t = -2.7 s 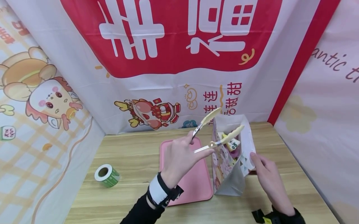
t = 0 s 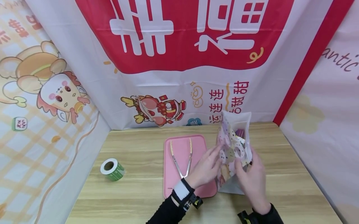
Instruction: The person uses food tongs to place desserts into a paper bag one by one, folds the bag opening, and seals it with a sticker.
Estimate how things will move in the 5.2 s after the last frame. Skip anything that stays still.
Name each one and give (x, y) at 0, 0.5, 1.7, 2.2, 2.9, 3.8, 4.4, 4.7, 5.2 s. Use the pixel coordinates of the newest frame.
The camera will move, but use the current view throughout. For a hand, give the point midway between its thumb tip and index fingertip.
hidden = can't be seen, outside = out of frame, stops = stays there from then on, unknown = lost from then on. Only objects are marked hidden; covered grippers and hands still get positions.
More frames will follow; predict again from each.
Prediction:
cartoon-patterned paper bag: (234, 154) (238, 157) (246, 157) (246, 159) (245, 164) (243, 164) (241, 166) stops
left hand: (218, 150) (211, 137) (225, 133) (224, 146) (226, 153) (229, 152) (227, 155) (224, 155) (221, 154)
right hand: (238, 151) (254, 152) (264, 148) (262, 148) (261, 152) (250, 153) (244, 155) (241, 153) (233, 153)

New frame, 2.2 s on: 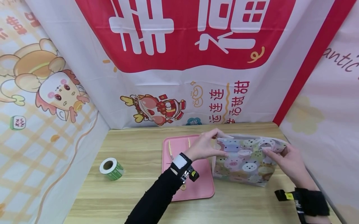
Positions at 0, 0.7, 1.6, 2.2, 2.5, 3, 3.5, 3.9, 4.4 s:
cartoon-patterned paper bag: (246, 159) (246, 164) (243, 164) stops
left hand: (224, 146) (226, 154) (229, 152) (227, 155) (224, 155) (221, 154) (224, 155) (226, 154) (223, 152)
right hand: (262, 149) (261, 152) (250, 153) (244, 156) (241, 153) (233, 153) (234, 153) (233, 153) (245, 154)

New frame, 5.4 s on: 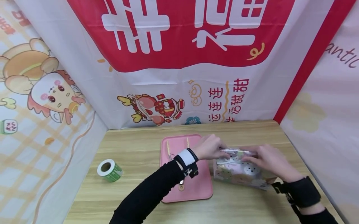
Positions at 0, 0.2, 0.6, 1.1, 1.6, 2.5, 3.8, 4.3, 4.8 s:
left hand: (221, 155) (221, 155) (222, 156) (221, 150) (224, 153) (234, 157) (232, 152) (221, 151) (217, 150)
right hand: (239, 155) (258, 160) (253, 157) (249, 154) (247, 154) (240, 157) (236, 153) (241, 154) (254, 155)

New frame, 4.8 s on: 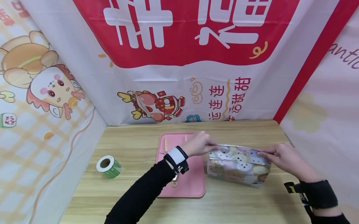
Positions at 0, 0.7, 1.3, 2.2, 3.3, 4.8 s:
roll of green stickers: (108, 167) (108, 167) (108, 167) (108, 167) (110, 164) (147, 151)
left hand: (217, 149) (219, 148) (218, 147) (192, 139) (112, 164) (144, 154)
right hand: (254, 154) (250, 149) (257, 150) (253, 149) (258, 146) (240, 151)

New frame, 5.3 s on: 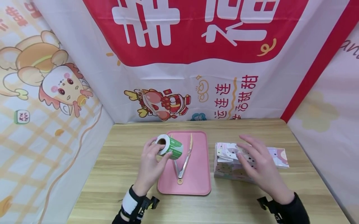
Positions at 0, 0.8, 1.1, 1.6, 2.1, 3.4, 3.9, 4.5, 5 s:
roll of green stickers: (169, 147) (200, 155) (206, 155) (203, 153) (202, 153) (202, 154) (203, 156) (204, 158) (196, 157)
green sticker strip: hidden hidden hidden hidden hidden hidden hidden (215, 156) (220, 162)
left hand: (167, 151) (192, 155) (200, 156) (200, 155) (201, 156) (204, 158) (203, 157) (204, 159) (192, 155)
right hand: (234, 151) (204, 158) (208, 157) (210, 154) (205, 154) (208, 155) (217, 152) (214, 158) (219, 163)

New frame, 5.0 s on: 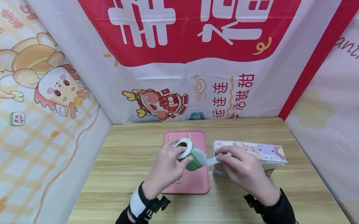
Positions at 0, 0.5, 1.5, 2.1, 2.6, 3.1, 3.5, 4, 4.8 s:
roll of green stickers: (191, 154) (150, 157) (130, 161) stops
green sticker strip: (217, 160) (231, 155) (247, 153) (250, 152) (251, 157) (251, 162) (248, 162) stops
left hand: (189, 153) (149, 155) unknown
right hand: (216, 161) (235, 158) (255, 149) (250, 144) (247, 150) (245, 151) (244, 151) (243, 145) (242, 148)

